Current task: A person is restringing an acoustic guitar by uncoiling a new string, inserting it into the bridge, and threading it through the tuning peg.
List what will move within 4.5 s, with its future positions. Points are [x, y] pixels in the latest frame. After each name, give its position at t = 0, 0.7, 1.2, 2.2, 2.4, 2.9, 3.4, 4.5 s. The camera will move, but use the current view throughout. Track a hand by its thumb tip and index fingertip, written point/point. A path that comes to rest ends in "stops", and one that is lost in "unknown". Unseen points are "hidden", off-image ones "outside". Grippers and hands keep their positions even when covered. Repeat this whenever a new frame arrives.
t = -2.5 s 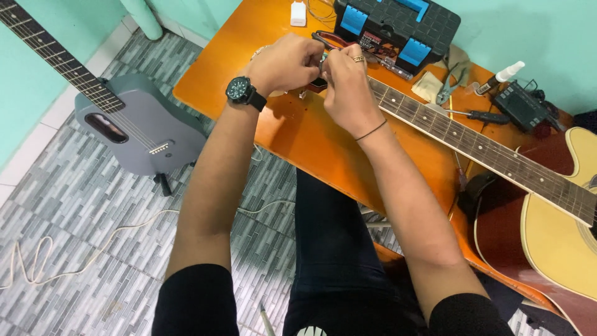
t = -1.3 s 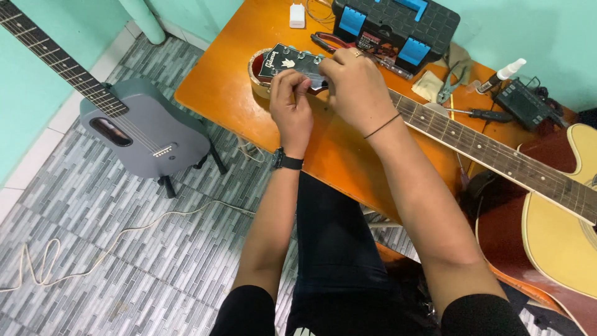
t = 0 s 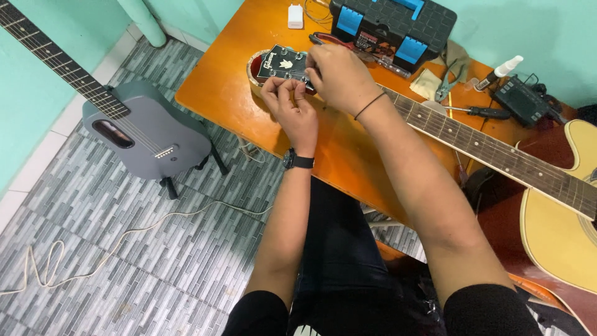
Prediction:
thin metal guitar string: [309, 82] [307, 83] [307, 79] [313, 81] [316, 80] [314, 81] [329, 85] [343, 86]
left hand: [297, 83]/[300, 85] [297, 82]/[301, 85] [300, 81]/[304, 86] [306, 83]/[311, 86] [307, 83]/[311, 86] [307, 82]/[313, 87] [315, 84]/[319, 87] [323, 73]/[324, 82]
right hand: [310, 69]/[315, 71] [319, 72]/[325, 84] [318, 75]/[314, 77] [314, 71]/[316, 73] [319, 70]/[328, 76] [318, 69]/[325, 79] [343, 60]/[332, 61] [370, 96]/[368, 90]

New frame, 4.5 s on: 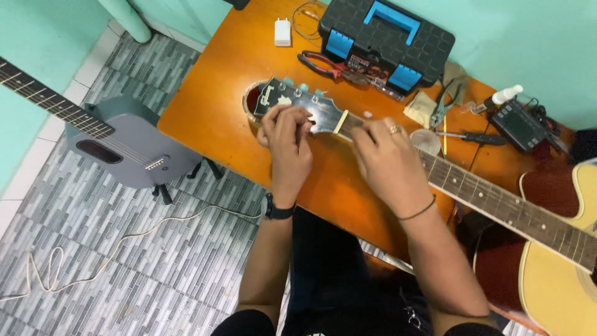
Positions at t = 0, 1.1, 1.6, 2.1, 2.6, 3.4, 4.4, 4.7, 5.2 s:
thin metal guitar string: [328, 132] [320, 125] [309, 122] [308, 124] [306, 126] [306, 125] [312, 119] [309, 121] [305, 122]
left hand: [307, 119]/[308, 128] [307, 126]/[310, 125] [303, 123]/[304, 122] [294, 141]/[294, 137] [292, 135]/[301, 143] [301, 142]/[299, 142] [306, 134]/[302, 144] [300, 140]/[296, 140] [290, 130]/[306, 149]
right hand: [356, 142]/[355, 135] [343, 126]/[324, 120] [310, 124]/[307, 116] [310, 119]/[310, 118] [311, 122]/[303, 125] [310, 118]/[300, 121] [316, 112]/[307, 111] [314, 117]/[305, 120] [308, 119]/[300, 118]

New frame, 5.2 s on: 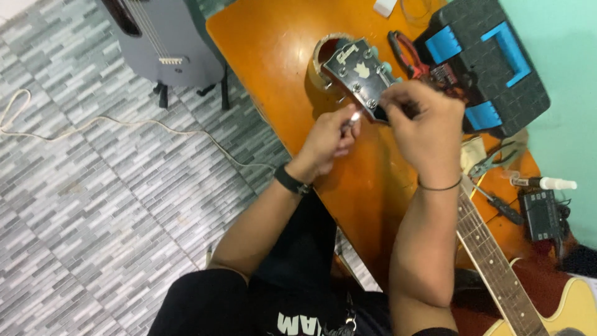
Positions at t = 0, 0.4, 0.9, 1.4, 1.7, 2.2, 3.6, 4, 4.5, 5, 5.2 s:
left hand: [353, 105]/[358, 133] [362, 121]/[348, 124] [361, 120]/[353, 119] [364, 124]/[348, 122] [353, 111]/[345, 131] [351, 113]/[347, 126] [352, 110]/[352, 122] [358, 110]/[357, 130] [362, 118]/[353, 121] [360, 116]/[352, 127] [356, 109]/[351, 131]

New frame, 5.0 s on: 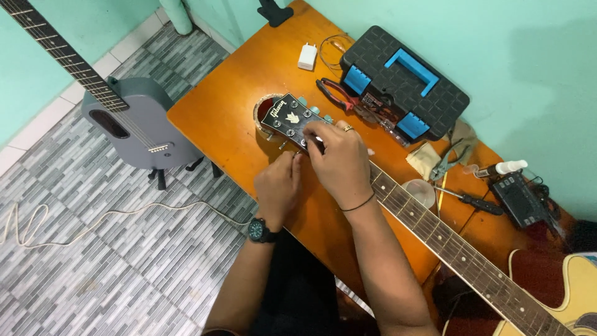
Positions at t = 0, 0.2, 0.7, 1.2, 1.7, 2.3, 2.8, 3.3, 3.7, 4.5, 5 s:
thin metal guitar string: [311, 144] [312, 142] [310, 140] [310, 141] [310, 141] [318, 143] [341, 155] [350, 157] [345, 155] stops
right hand: [310, 138]/[303, 132] [310, 138]/[304, 133] [310, 139]/[303, 132] [310, 139]/[302, 132] [311, 137]/[302, 130] [327, 140]/[310, 133] [351, 163]/[350, 155] [357, 152]/[355, 152] [353, 154]/[351, 150] stops

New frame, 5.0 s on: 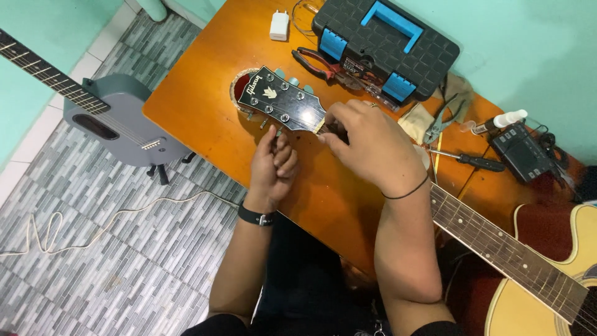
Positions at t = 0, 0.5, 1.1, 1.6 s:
right hand: [329, 134]/[327, 126] [334, 133]/[330, 124] [341, 128]/[334, 123] [342, 127]/[337, 120]

